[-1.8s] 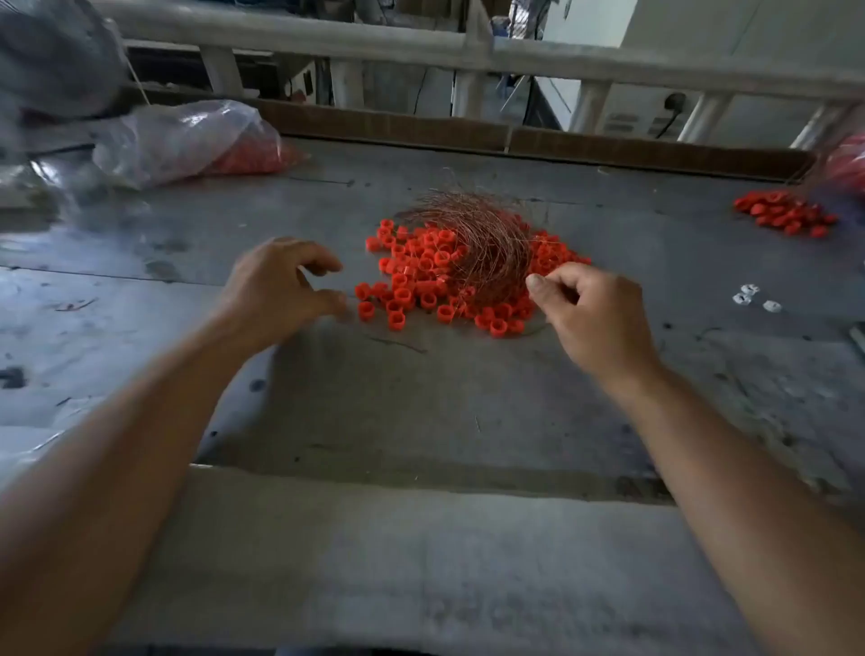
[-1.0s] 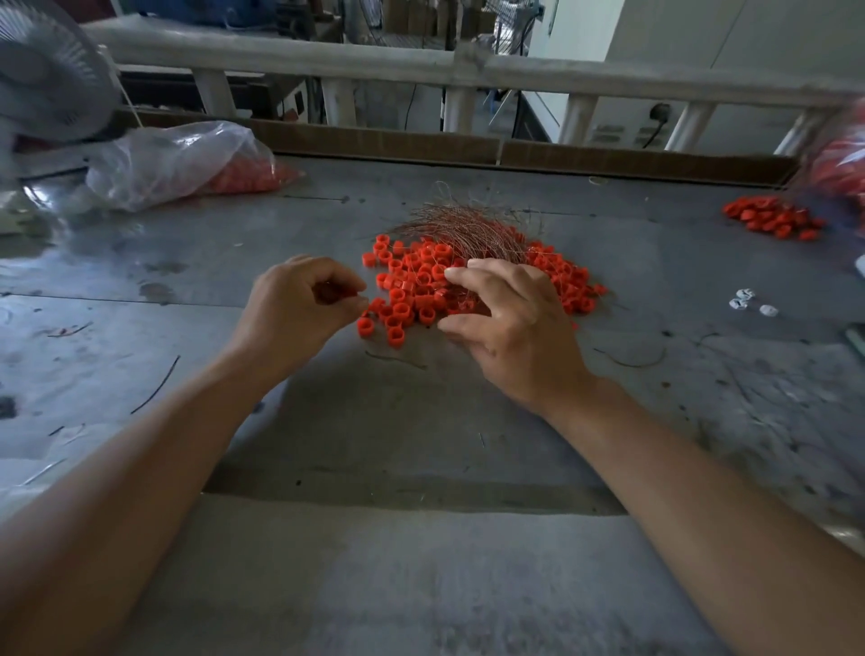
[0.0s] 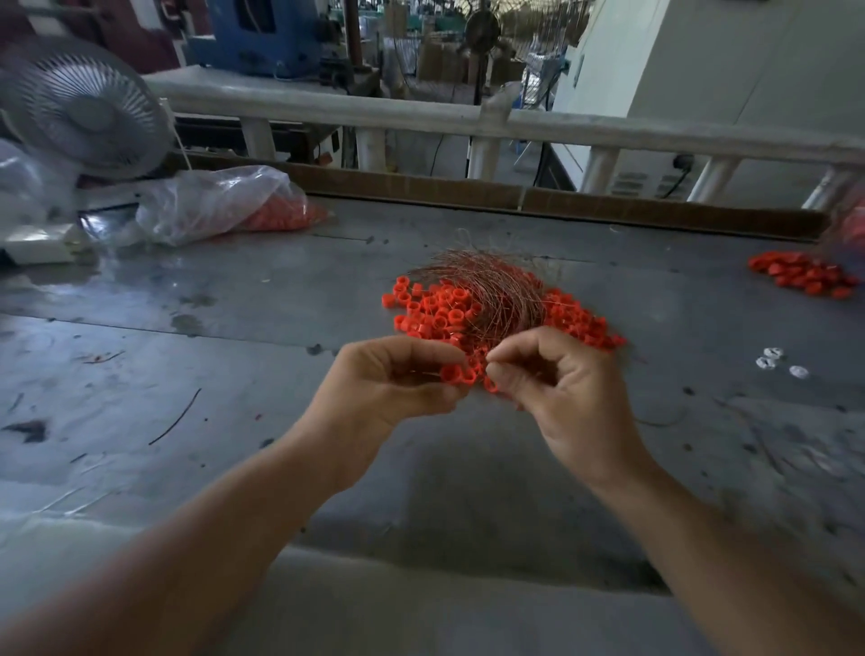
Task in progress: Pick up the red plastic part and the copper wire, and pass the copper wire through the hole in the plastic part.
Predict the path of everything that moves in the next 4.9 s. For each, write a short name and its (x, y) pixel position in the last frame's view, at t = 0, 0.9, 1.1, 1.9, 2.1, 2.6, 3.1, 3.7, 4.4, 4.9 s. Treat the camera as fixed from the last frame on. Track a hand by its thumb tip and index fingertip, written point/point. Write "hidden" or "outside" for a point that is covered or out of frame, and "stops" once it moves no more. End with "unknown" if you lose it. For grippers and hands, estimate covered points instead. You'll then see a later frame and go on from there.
red plastic cup-shaped part: (453, 373) (451, 370) (456, 373) (464, 368) (464, 369) (459, 372) (461, 384) (457, 394) stops
thin copper wire: (484, 360) (471, 359) (471, 366) (483, 367) (486, 369) (485, 369) (480, 404) (515, 474) stops
left hand: (459, 407)/(469, 371) (452, 397)/(463, 360) (458, 405)/(471, 369) (444, 392)/(473, 353) (443, 385)/(473, 350) (442, 393)/(471, 362) (453, 402)/(475, 372) (448, 418)/(467, 392) (449, 420)/(473, 398) (449, 413)/(478, 388)
right hand: (477, 367)/(485, 359) (471, 368)/(467, 359) (464, 369)/(465, 365) (466, 375)/(490, 365) (468, 375)/(491, 366) (469, 377)/(493, 370) (461, 401)/(497, 378) (538, 366)/(535, 369) (501, 363)/(508, 359) (502, 370)/(480, 352)

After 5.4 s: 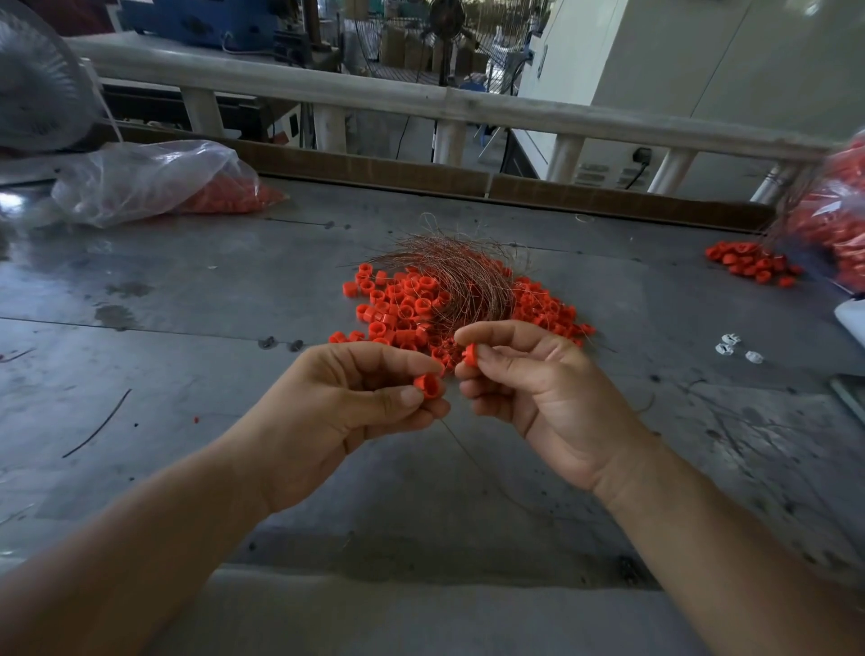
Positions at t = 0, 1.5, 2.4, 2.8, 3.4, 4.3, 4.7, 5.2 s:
red plastic cup-shaped part: (428, 385) (426, 385) (430, 390) (434, 395) (445, 410) (443, 401) (436, 390) (428, 387)
thin copper wire: (487, 476) (461, 466) (462, 478) (458, 490) hidden hidden hidden hidden
small red plastic insert: (469, 354) (433, 384) (435, 389) (438, 394) (447, 409) (445, 400) (439, 389) (432, 386)
left hand: (417, 407)/(445, 380) (422, 402)/(449, 373) (424, 413)/(447, 382) (427, 417)/(456, 389) (435, 423)/(456, 386) (443, 415)/(468, 369) (434, 420)/(447, 381) (433, 423)/(439, 380)
right hand: (476, 355)/(454, 342) (428, 398)/(424, 362) (427, 405)/(425, 372) (426, 411)/(428, 381) (413, 417)/(408, 403) (414, 428)/(427, 391) (427, 403)/(438, 369) (421, 396)/(429, 366)

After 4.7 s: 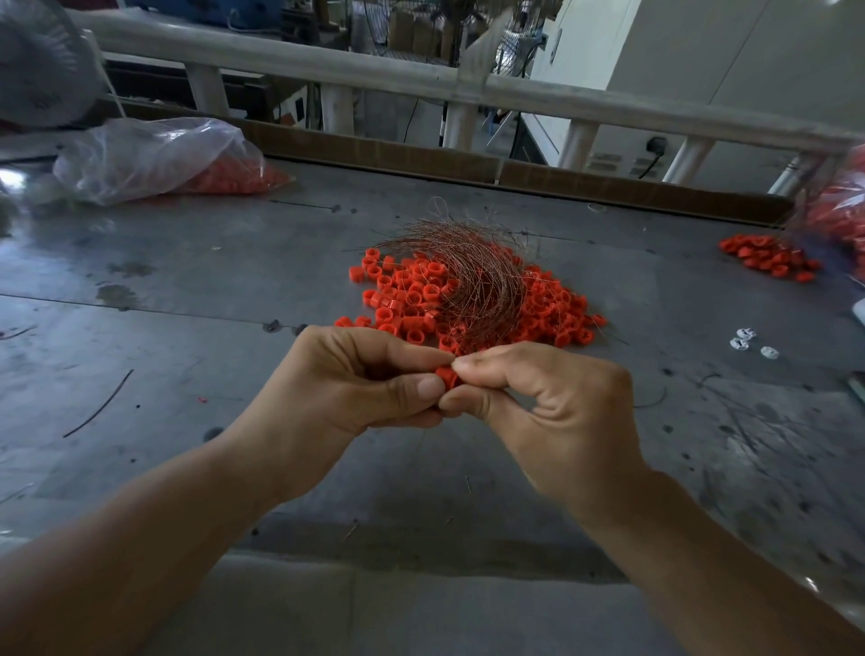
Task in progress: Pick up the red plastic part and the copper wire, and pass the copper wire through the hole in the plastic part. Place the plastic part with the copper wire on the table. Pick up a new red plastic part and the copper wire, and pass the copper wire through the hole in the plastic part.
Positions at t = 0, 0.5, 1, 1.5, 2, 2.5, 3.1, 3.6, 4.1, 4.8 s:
red plastic cup-shaped part: (446, 377) (440, 374) (452, 382) (428, 415) (406, 447) (384, 477) stops
thin copper wire: hidden hidden hidden hidden (440, 371) (515, 485) (525, 494) stops
red plastic cup-shaped part: hidden hidden hidden hidden hidden (347, 347) (342, 349) (376, 349) (455, 411) (422, 342)
left hand: (447, 407)/(460, 367) (447, 410)/(450, 366) (466, 402)/(463, 323) (477, 378)/(469, 317) (434, 384)/(420, 364) (431, 464)/(413, 452) (353, 349)/(351, 342) (386, 363)/(389, 357) (461, 426)/(489, 408) (448, 381)/(454, 314)
right hand: (436, 391)/(448, 356) (431, 384)/(439, 353) (430, 382)/(421, 386) (422, 389)/(415, 386) (447, 376)/(443, 379) (437, 455)/(427, 452) (495, 353)/(494, 361) (475, 347)/(474, 339) (451, 346)/(462, 299) (453, 356)/(444, 330)

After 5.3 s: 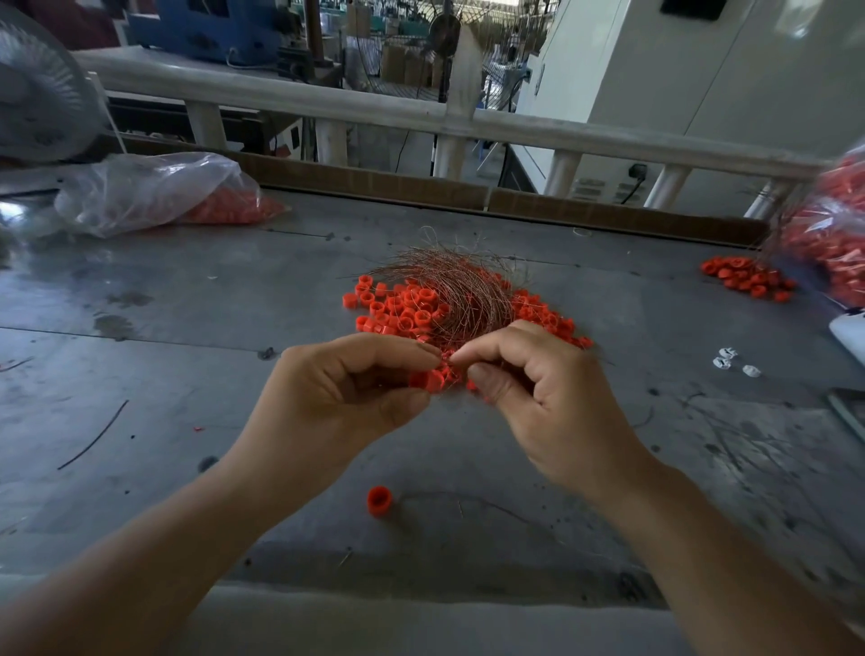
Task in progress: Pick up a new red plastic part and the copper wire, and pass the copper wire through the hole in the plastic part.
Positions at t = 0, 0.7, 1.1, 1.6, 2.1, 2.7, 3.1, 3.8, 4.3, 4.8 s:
red plastic cup-shaped part: (427, 381) (418, 379) (427, 379) (425, 385) (438, 380) (435, 381) (436, 389) (449, 431) (445, 424) (431, 393)
thin copper wire: (451, 361) (467, 365) (465, 368) (447, 380) (459, 377) (461, 377) (463, 396) (524, 447) (522, 445) hidden
small red plastic insert: hidden hidden hidden hidden hidden hidden hidden hidden (516, 359) (453, 384)
left hand: (439, 410)/(445, 358) (430, 415)/(437, 367) (424, 409)/(441, 369) (432, 423)/(437, 376) (434, 410)/(455, 352) (420, 401)/(451, 364) (425, 411)/(445, 375) (434, 450)/(460, 432) (445, 445)/(459, 421) (421, 412)/(452, 385)
right hand: (457, 365)/(438, 359) (463, 360)/(466, 375) (463, 365)/(462, 377) (439, 384)/(443, 398) (448, 375)/(455, 392) (454, 379)/(446, 385) (450, 402)/(471, 381) (510, 368)/(506, 370) (508, 364)/(515, 362) (453, 407)/(443, 365)

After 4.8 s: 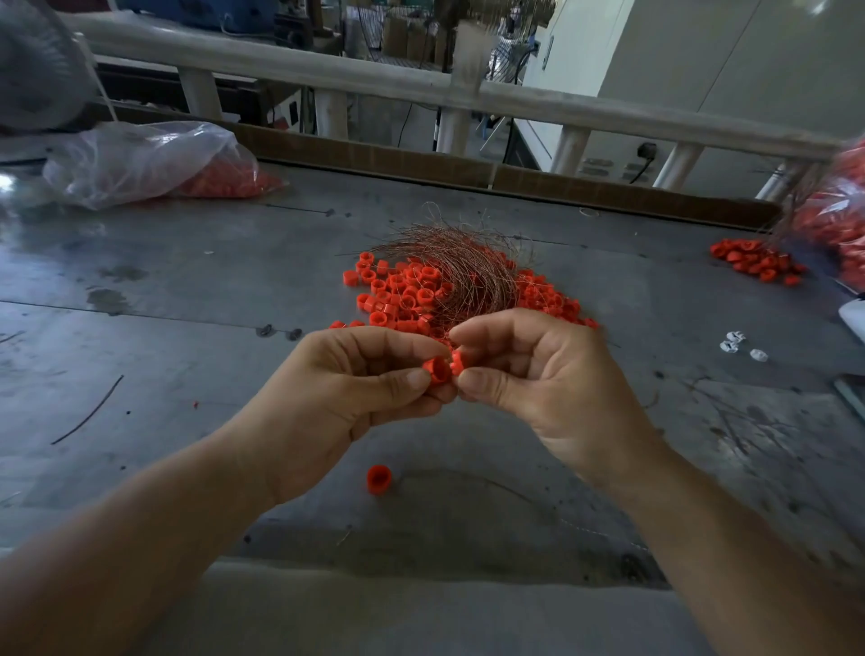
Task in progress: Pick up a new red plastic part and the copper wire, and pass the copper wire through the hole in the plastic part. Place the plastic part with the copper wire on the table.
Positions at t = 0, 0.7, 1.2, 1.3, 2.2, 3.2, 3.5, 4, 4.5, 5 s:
red plastic cup-shaped part: (435, 371) (432, 378) (440, 388) (439, 385) (445, 402) (432, 381) (429, 375) (406, 428) (388, 469) (366, 442)
thin copper wire: hidden hidden hidden hidden (483, 455) (469, 501) (462, 476) (455, 447) (491, 488) (485, 500)
small red plastic insert: (457, 363) (441, 375) (442, 384) (440, 382) (444, 396) hidden hidden hidden hidden hidden
left hand: (424, 391)/(456, 363) (430, 397)/(457, 371) (434, 405)/(467, 374) (433, 403)/(463, 371) (426, 412)/(465, 387) (469, 400)/(467, 320) (437, 374)/(447, 317) (419, 439)/(425, 434) (420, 443)/(417, 448) (334, 334)/(354, 316)
right hand: (456, 386)/(447, 342) (432, 390)/(423, 350) (435, 394)/(432, 368) (435, 393)/(432, 365) (427, 410)/(423, 359) (417, 410)/(422, 399) (433, 415)/(413, 368) (446, 441)/(438, 440) (450, 463)/(442, 455) (507, 356)/(515, 366)

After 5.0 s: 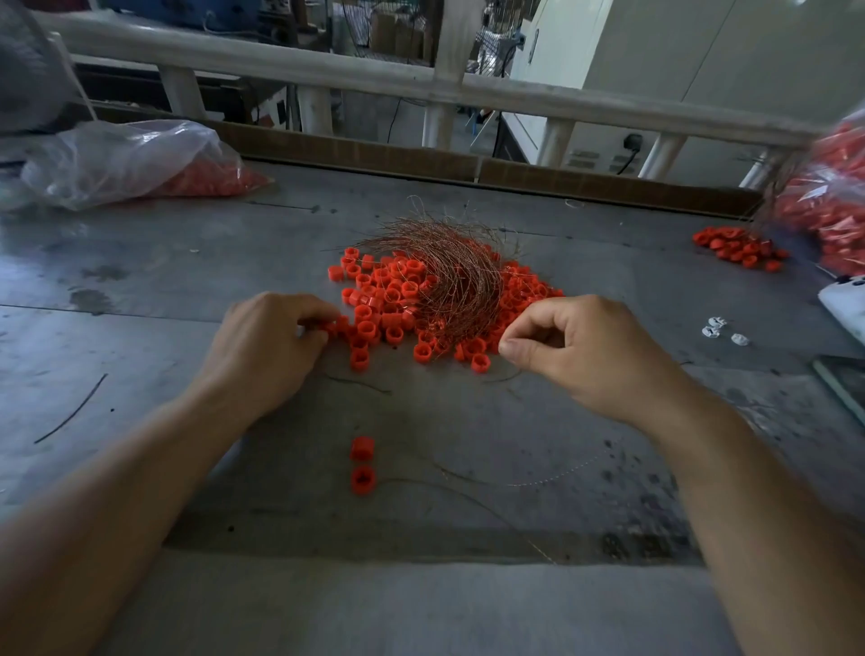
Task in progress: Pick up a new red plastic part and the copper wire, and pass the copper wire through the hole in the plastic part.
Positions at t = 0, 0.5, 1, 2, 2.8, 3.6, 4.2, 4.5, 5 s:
red plastic cup-shaped part: (322, 325) (357, 355) (409, 398) hidden hidden (407, 348) (402, 341) (414, 336) (413, 342)
thin copper wire: hidden hidden hidden (426, 363) (449, 338) (432, 348) (434, 347) (443, 342) (443, 345)
left hand: (318, 328)/(339, 310) (364, 338)/(373, 327) (417, 412)/(443, 405) (442, 383)/(445, 372) (422, 384)/(422, 347) (414, 390)/(429, 347) (413, 380)/(423, 335) (416, 372)/(431, 320) (398, 364)/(427, 326)
right hand: (488, 345)/(496, 353) (432, 377)/(425, 328) (430, 378)/(416, 331) (420, 359)/(420, 334) (455, 331)/(452, 327) (434, 350)/(427, 356) (437, 352)/(430, 360) (446, 342)/(440, 352) (446, 348)/(441, 356)

